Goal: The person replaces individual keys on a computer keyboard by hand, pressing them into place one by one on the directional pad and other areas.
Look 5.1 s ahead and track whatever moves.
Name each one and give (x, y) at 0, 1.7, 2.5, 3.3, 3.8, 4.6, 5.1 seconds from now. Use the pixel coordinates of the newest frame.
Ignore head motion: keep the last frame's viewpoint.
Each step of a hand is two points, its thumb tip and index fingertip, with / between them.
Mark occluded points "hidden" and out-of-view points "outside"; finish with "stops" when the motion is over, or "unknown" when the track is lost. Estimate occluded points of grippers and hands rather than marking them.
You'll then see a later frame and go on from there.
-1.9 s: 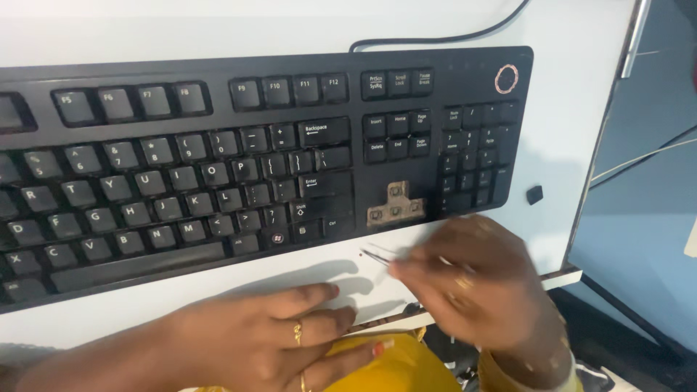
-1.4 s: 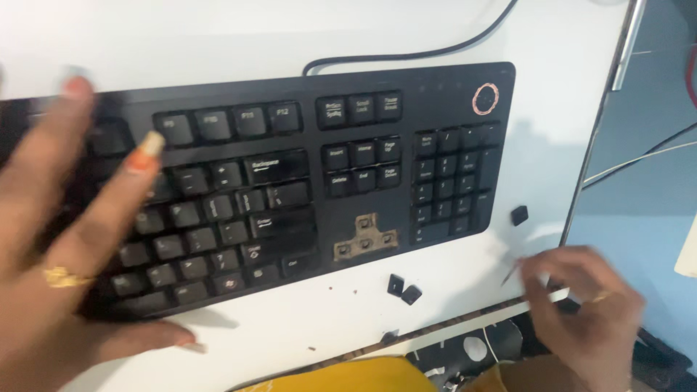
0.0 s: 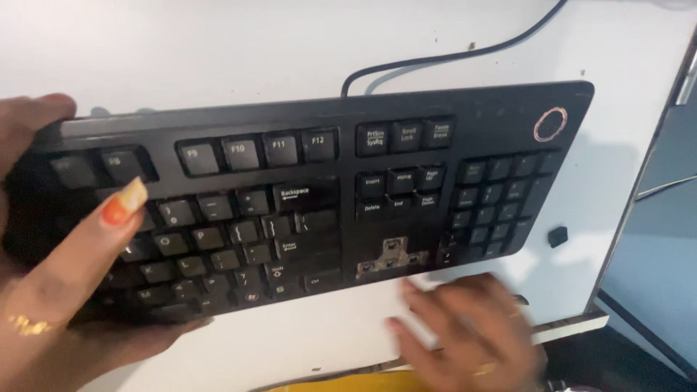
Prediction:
black computer keyboard: (272, 218) (285, 207) (287, 214) (298, 211) (296, 216) hidden hidden
small white cleaning brush: hidden hidden (411, 272) (388, 316) (463, 266) (442, 255) (385, 271)
left hand: (191, 297)/(158, 172) (223, 328)/(214, 196) (209, 317)/(210, 200) (213, 323)/(215, 195) (208, 328)/(214, 201) unknown

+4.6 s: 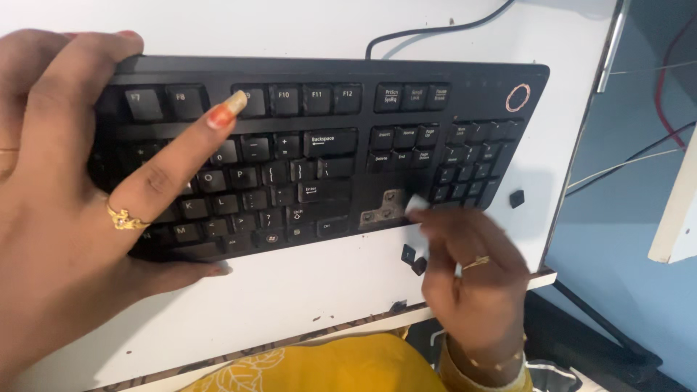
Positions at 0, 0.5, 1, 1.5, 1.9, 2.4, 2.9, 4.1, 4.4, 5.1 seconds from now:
black computer keyboard: hidden hidden (293, 163) (273, 165) (266, 144) (275, 144) stops
small white cleaning brush: (420, 209) (367, 228) (395, 250) (444, 255) (495, 236) (495, 236) (495, 236) (495, 236) hidden hidden
black arrow keycap: (516, 198) (516, 198) (516, 198) (516, 198) (516, 198) (547, 239) (545, 230) (538, 241) (435, 271) (398, 232)
right hand: (440, 229)/(420, 226) (402, 243)/(383, 234) (394, 252)/(387, 234) (426, 255)/(430, 249) (550, 235)/(561, 226) (542, 246)/(561, 237) (560, 246)/(580, 229) (533, 244)/(548, 225) (440, 273)/(453, 270) (397, 235)/(421, 238)

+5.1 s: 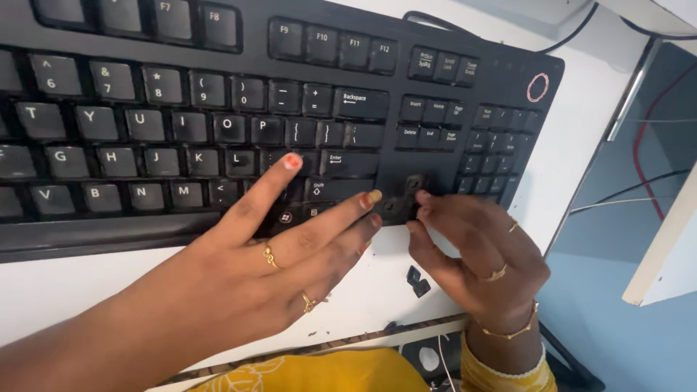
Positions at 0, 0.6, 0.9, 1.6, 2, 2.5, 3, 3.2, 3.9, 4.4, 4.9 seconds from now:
black arrow keycap: (414, 210) (415, 211) (418, 208) (418, 212) (419, 207) (424, 208) (459, 220) (480, 227) (459, 215) (438, 209) (402, 214)
left hand: (294, 283)/(341, 246) (290, 273)/(344, 240) (292, 274)/(316, 249) (302, 277)/(343, 239) (293, 276)/(328, 243) (297, 274)/(338, 234) (291, 272)/(314, 239) (297, 268)/(336, 228) (294, 280)/(307, 240) (289, 282)/(300, 251) (304, 273)/(298, 237)
right hand: (410, 217)/(437, 216) (420, 218)/(427, 210) (425, 216)/(437, 210) (423, 216)/(426, 204) (426, 215)/(437, 209) (429, 212)/(446, 225) (465, 229)/(493, 208) (482, 228)/(491, 220) (450, 225)/(478, 194) (426, 217)/(462, 202) (388, 228)/(415, 219)

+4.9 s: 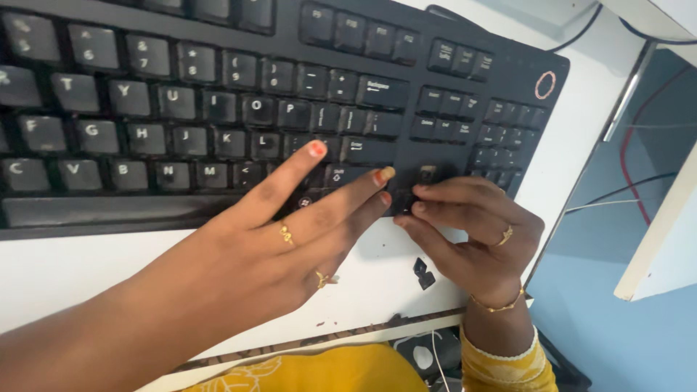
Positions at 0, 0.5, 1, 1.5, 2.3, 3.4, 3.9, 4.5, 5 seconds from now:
black arrow keycap: (407, 205) (408, 199) (408, 199) (397, 204) (395, 199) hidden (394, 237) (421, 176) (416, 175)
left hand: (308, 263)/(302, 226) (309, 266)/(304, 224) (298, 258)/(317, 222) (305, 255)/(309, 225) (330, 289)/(340, 227) (325, 284)/(327, 235) (336, 280)/(356, 218) (327, 284)/(344, 224) (329, 279)/(335, 222)
right hand: (392, 219)/(421, 210) (411, 212)/(421, 201) (408, 217)/(417, 202) (389, 221)/(411, 206) (400, 223)/(413, 187) (393, 270)/(399, 239) (408, 258)/(413, 233) (430, 196)/(441, 158) (430, 195)/(430, 162)

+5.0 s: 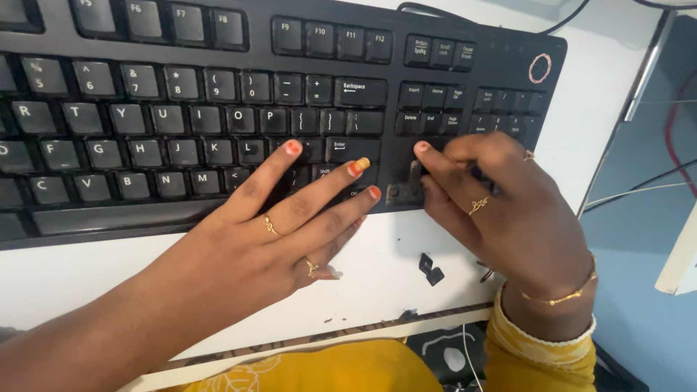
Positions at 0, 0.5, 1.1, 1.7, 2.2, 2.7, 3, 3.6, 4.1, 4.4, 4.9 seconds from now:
black arrow keycap: (418, 171) (441, 176) (421, 171) (441, 207) (439, 233) stops
black arrow keycap: (426, 264) (426, 264) (426, 264) (426, 264) (431, 269) (416, 261) (406, 258) (440, 199) (442, 196) (440, 196) (436, 197)
left hand: (328, 275)/(334, 219) (323, 269)/(316, 226) (313, 254)/(321, 216) (318, 269)/(309, 230) (338, 285)/(363, 214) (338, 284)/(362, 218) (333, 282)/(337, 230) (326, 284)/(340, 219) (323, 280)/(341, 217) (309, 271)/(333, 223) (317, 285)/(332, 239)
right hand: (428, 189)/(422, 156) (436, 182)/(445, 152) (427, 186)/(429, 172) (435, 207)/(454, 191) (435, 280)/(452, 256) (418, 276)/(428, 254) (410, 275)/(428, 253) (439, 213)/(451, 191) (447, 205)/(446, 193) (457, 226)/(453, 220) (466, 218)/(470, 192)

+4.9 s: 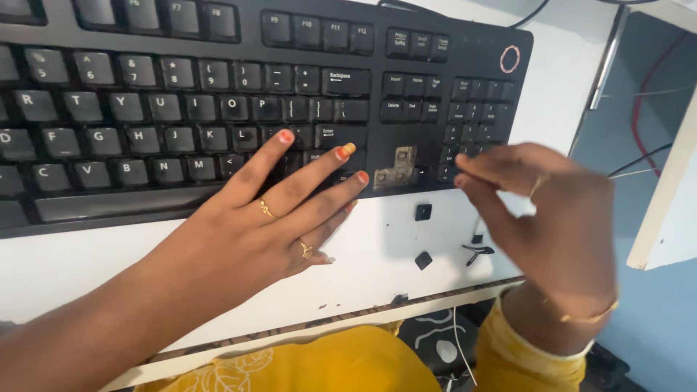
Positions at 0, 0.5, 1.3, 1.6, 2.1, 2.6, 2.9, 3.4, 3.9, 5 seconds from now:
black arrow keycap: (423, 260) (423, 260) (423, 260) (423, 260) (427, 248) (424, 236) (426, 235) (418, 241) (414, 247) (382, 179)
left hand: (310, 262)/(322, 218) (329, 263)/(351, 200) (332, 264)/(352, 204) (334, 263)/(356, 204) (336, 266)/(356, 204) (335, 269)/(355, 207) (334, 269)/(354, 208) (332, 268)/(355, 205) (331, 266)/(353, 201) (326, 264)/(339, 198)
right hand: (451, 190)/(454, 163) (454, 192)/(440, 173) (425, 182)/(423, 163) (438, 203)/(435, 187) (421, 263)/(429, 250) (436, 252)/(453, 248) (419, 249)/(437, 224) (419, 254)/(433, 227) (416, 253)/(425, 234) (391, 194)/(398, 183)

